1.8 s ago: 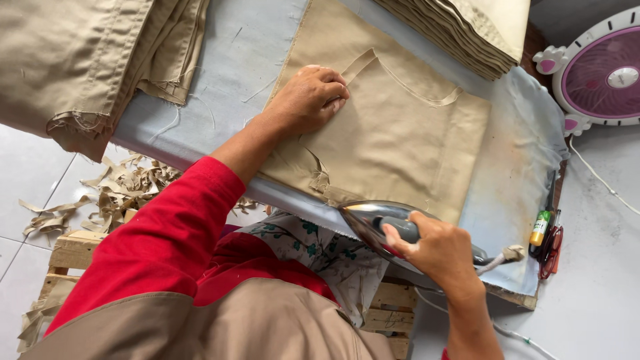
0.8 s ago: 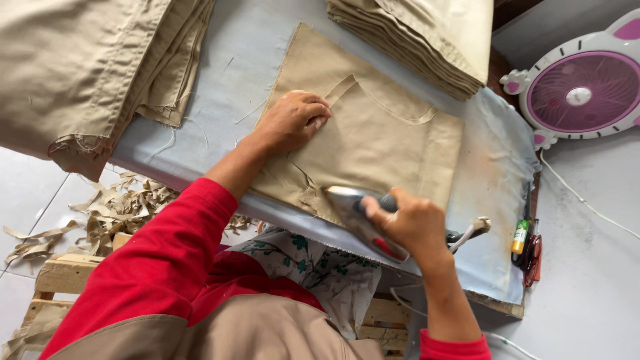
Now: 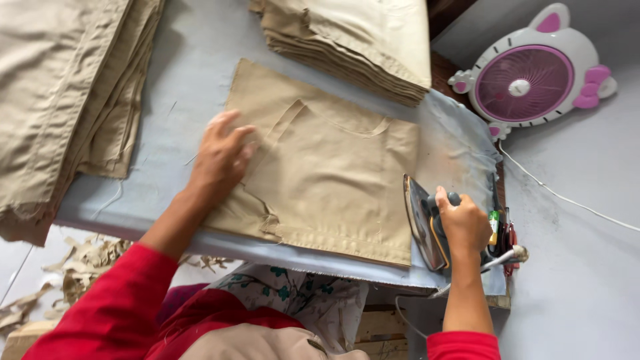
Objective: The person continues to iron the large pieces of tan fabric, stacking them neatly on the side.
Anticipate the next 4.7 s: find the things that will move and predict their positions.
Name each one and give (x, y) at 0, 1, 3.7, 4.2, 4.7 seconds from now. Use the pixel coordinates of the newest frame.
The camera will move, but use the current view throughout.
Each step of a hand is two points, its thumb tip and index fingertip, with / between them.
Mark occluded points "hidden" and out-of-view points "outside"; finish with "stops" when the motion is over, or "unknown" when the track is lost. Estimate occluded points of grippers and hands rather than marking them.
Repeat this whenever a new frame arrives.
grey electric iron: (432, 225) (542, 280) stops
folded tan fabric piece: (322, 168) (335, 176) (360, 21) stops
large tan fabric panel: (50, 100) (50, 100) outside outside (247, 148)
left hand: (250, 152)/(254, 134) (251, 181)/(253, 173) (111, 46)/(101, 41) outside (309, 195)/(312, 196)
right hand: (440, 198)/(457, 213) (415, 235)/(409, 220) unknown

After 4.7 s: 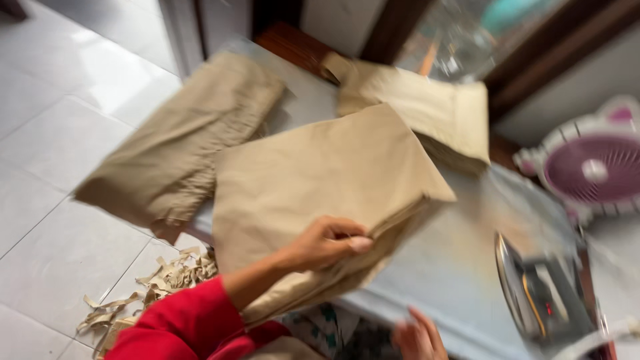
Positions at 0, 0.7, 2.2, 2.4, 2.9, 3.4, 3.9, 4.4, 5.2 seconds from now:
grey electric iron: (542, 295) (542, 295) (542, 295) (542, 295) (572, 275) (572, 252) stops
large tan fabric panel: (320, 195) (344, 239) (494, 118) (386, 134) (321, 181) (317, 178) (310, 217) (343, 280) (346, 157)
left hand: (363, 240)/(366, 242) (397, 301)/(398, 299) (239, 39)/(255, 36) (239, 138)/(239, 133) (214, 224)/(192, 207) (224, 200)/(220, 197) (147, 256)/(147, 253) (199, 171)/(186, 147) (229, 159)/(226, 164)

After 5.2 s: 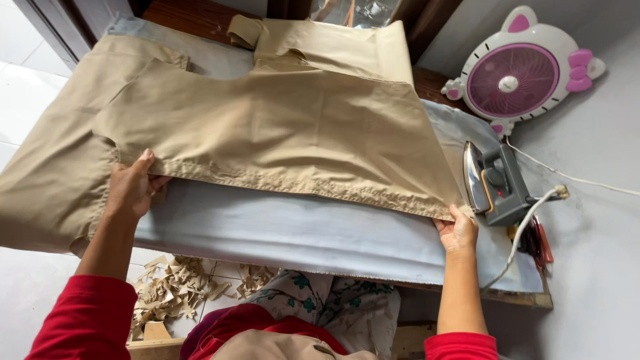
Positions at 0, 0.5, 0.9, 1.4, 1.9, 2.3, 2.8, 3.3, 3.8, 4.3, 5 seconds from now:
grey electric iron: (495, 184) (495, 184) (495, 184) (495, 184) (489, 184) (521, 207) (449, 246) (388, 249) (310, 236) (244, 225) (261, 233)
large tan fabric panel: (280, 130) (288, 173) stops
left hand: (152, 153)/(151, 159) (147, 194)/(141, 198) (266, 217)/(268, 197) (341, 254)/(348, 227) (342, 250)/(347, 238) (338, 248)/(342, 238) (325, 246)/(324, 227) (246, 223)/(240, 201) (183, 203)/(168, 185) (131, 206)/(109, 189) (140, 204)/(125, 203)
right hand: (450, 210)/(456, 203) (472, 250)/(482, 243) (403, 242)/(397, 233) (453, 253)/(460, 236) (492, 165)/(498, 162) (512, 187)/(525, 199) (437, 238)/(458, 236) (377, 251)/(397, 238) (301, 239)/(325, 221) (223, 222)/(256, 215) (254, 237)/(281, 218)

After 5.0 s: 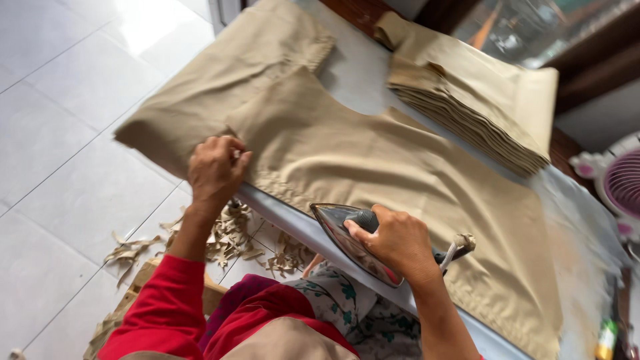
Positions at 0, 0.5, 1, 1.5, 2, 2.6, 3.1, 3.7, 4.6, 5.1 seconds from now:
grey electric iron: (362, 238) (324, 222) (296, 202) (290, 203) (316, 214) (428, 269) (445, 270) (521, 315) (499, 310) (500, 324)
left hand: (250, 160)/(240, 155) (250, 150)/(245, 148) (241, 135)/(238, 120) (231, 127)/(234, 114) (228, 127)/(233, 114) (337, 233)/(340, 209) (338, 233)/(344, 217) (348, 227)/(348, 215) (344, 223)/(343, 214) (350, 228)/(350, 216)
right hand: (347, 236)/(373, 227) (304, 216)/(336, 212) (277, 197)/(312, 194) (269, 196)/(304, 193) (300, 207)/(331, 201) (414, 261)/(439, 260) (429, 246)/(453, 261) (514, 297)/(534, 313) (486, 290)/(500, 311) (485, 314)/(506, 322)

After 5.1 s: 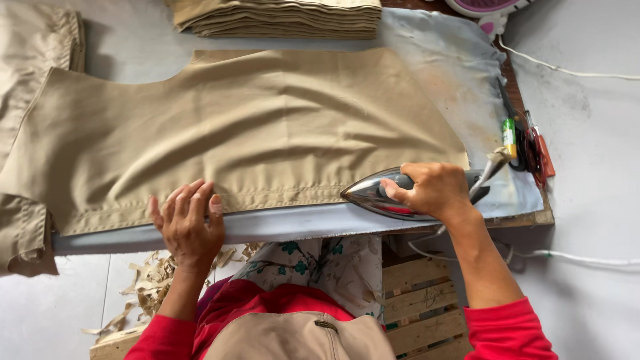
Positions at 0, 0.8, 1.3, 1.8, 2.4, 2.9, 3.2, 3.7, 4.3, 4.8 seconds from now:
grey electric iron: (402, 192) (358, 198) (261, 200) (324, 203) (240, 212) (253, 210) (189, 213) (195, 217) (226, 214) (295, 190)
large tan fabric panel: (245, 140) (245, 140) (245, 140) (245, 140) (241, 143) (230, 147) (229, 139) (214, 139) (193, 145) (200, 141)
left hand: (217, 201)/(211, 190) (91, 267)/(57, 261) (73, 241)/(67, 232) (59, 225)/(68, 235) (45, 217)/(61, 229) (51, 217)/(63, 229) (64, 207)/(70, 216) (61, 220)/(47, 199) (54, 270)/(49, 246) (53, 221)/(57, 204)
right hand: (383, 193)/(407, 186) (343, 189)/(371, 192) (230, 206)/(260, 191) (306, 200)/(327, 188) (210, 209)/(248, 195) (228, 207)/(263, 193) (151, 206)/(199, 192) (161, 207)/(207, 195) (197, 202)/(241, 198) (281, 167)/(315, 175)

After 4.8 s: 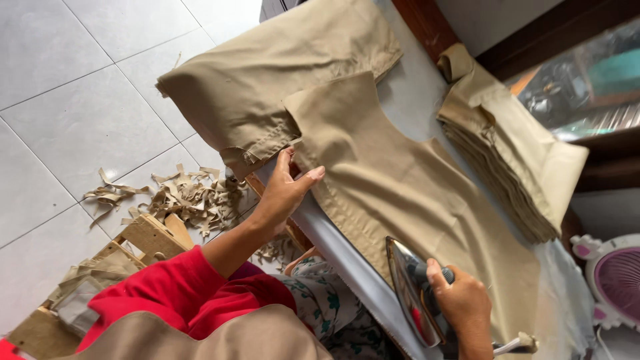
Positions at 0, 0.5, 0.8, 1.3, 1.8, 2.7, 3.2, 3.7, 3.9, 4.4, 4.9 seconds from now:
grey electric iron: (420, 290) (420, 294) (379, 261) (337, 207) (335, 202) (391, 283) (430, 326) (463, 336) (468, 338) outside outside
left hand: (323, 172)/(309, 150) (312, 165)/(306, 181) (304, 151)/(301, 146) (292, 137)/(298, 111) (238, 132)/(243, 110) (289, 166)/(285, 133) (368, 245)/(378, 223) (367, 241)/(376, 225) (358, 232)/(360, 221) (357, 230)/(359, 222) (354, 227)/(357, 221)
right hand: (432, 269)/(444, 296) (423, 271)/(437, 300) (375, 238)/(392, 257) (326, 174)/(346, 190) (317, 170)/(341, 185) (388, 263)/(401, 277) (425, 313)/(437, 318) (457, 300)/(472, 319) (461, 305)/(470, 333) (515, 359)/outside outside

